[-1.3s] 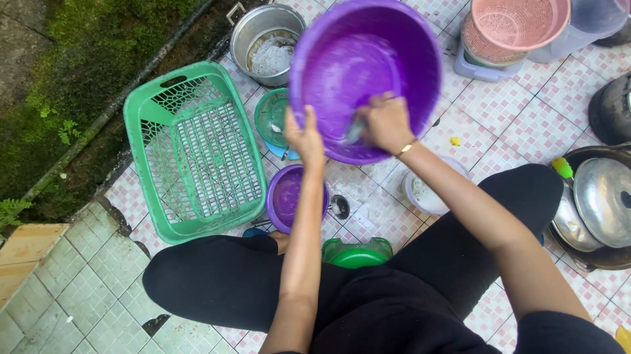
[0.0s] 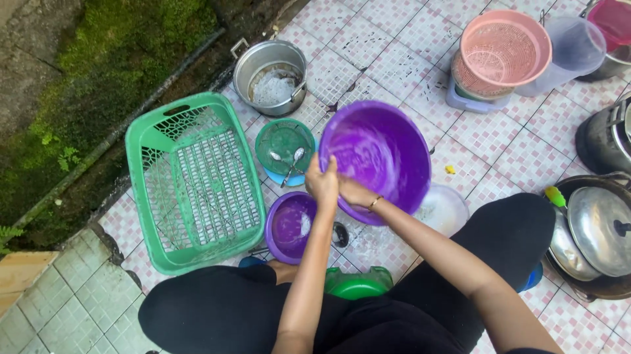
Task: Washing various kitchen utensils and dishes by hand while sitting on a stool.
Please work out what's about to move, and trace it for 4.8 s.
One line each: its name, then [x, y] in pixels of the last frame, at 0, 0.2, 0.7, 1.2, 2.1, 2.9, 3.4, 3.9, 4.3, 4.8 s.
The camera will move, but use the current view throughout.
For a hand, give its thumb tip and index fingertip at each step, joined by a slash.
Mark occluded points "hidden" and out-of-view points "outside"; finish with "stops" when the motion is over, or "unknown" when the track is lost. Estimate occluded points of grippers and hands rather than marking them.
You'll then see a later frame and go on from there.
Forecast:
large purple plastic basin: [375, 162] [386, 170] [378, 142] [383, 158] [353, 141] [379, 141] [381, 140] [372, 154] [379, 150] [381, 138]
green scouring pad: [366, 139] [368, 137] [338, 142] [366, 144] [413, 146] [356, 133] [448, 109] [371, 97] [438, 117] [344, 118]
left hand: [332, 152]/[323, 149] [338, 156]/[333, 149] [334, 145]/[326, 141] [341, 158]/[339, 139] [391, 188]/[375, 165] [358, 157]/[357, 161] [316, 154]/[330, 144] [348, 156]/[354, 165] [316, 156]/[329, 147] [338, 150]/[348, 152]
right hand: [335, 179]/[337, 178] [358, 146]/[362, 135] [348, 131]/[342, 129] [371, 80]/[379, 93] [401, 136]/[401, 131] [341, 135]/[376, 97] [450, 99]/[436, 101] [368, 104]/[371, 102] [440, 103]/[426, 107] [350, 125]/[341, 102]

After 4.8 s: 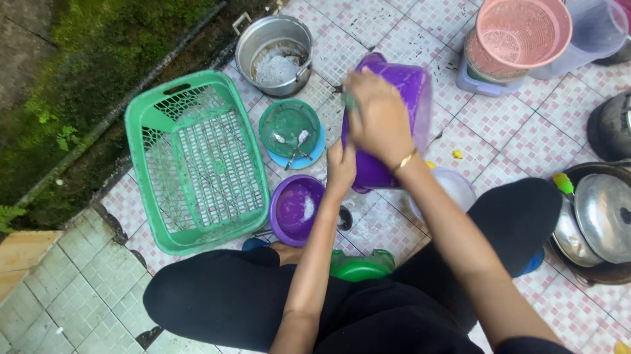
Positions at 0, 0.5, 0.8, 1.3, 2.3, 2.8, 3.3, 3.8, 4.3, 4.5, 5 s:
large purple plastic basin: [388, 123] [359, 117] [349, 118] [346, 120] [396, 132] [369, 54] [396, 87] [369, 62] [402, 49] [381, 55] [458, 70]
green scouring pad: [350, 100] [374, 131] [397, 105] [381, 146] [428, 68] [399, 89] [435, 21] [430, 85] [442, 87] [436, 92] [401, 108]
left hand: [343, 134]/[353, 136] [307, 134]/[313, 124] [297, 132]/[312, 119] [306, 132]/[321, 130] [341, 140]/[353, 148] [330, 61]/[349, 59] [335, 80]/[349, 91] [358, 37]/[360, 34] [391, 76]/[375, 41] [312, 51]/[308, 27] [365, 84]/[359, 49]
right hand: [356, 108]/[347, 83] [386, 116]/[377, 88] [395, 98]/[404, 72] [380, 124]/[390, 105] [419, 56]/[409, 62] [407, 73]/[430, 49] [437, 2]/[426, 11] [424, 83]/[431, 81] [441, 67]/[443, 63] [436, 73]/[443, 64] [367, 84]/[370, 81]

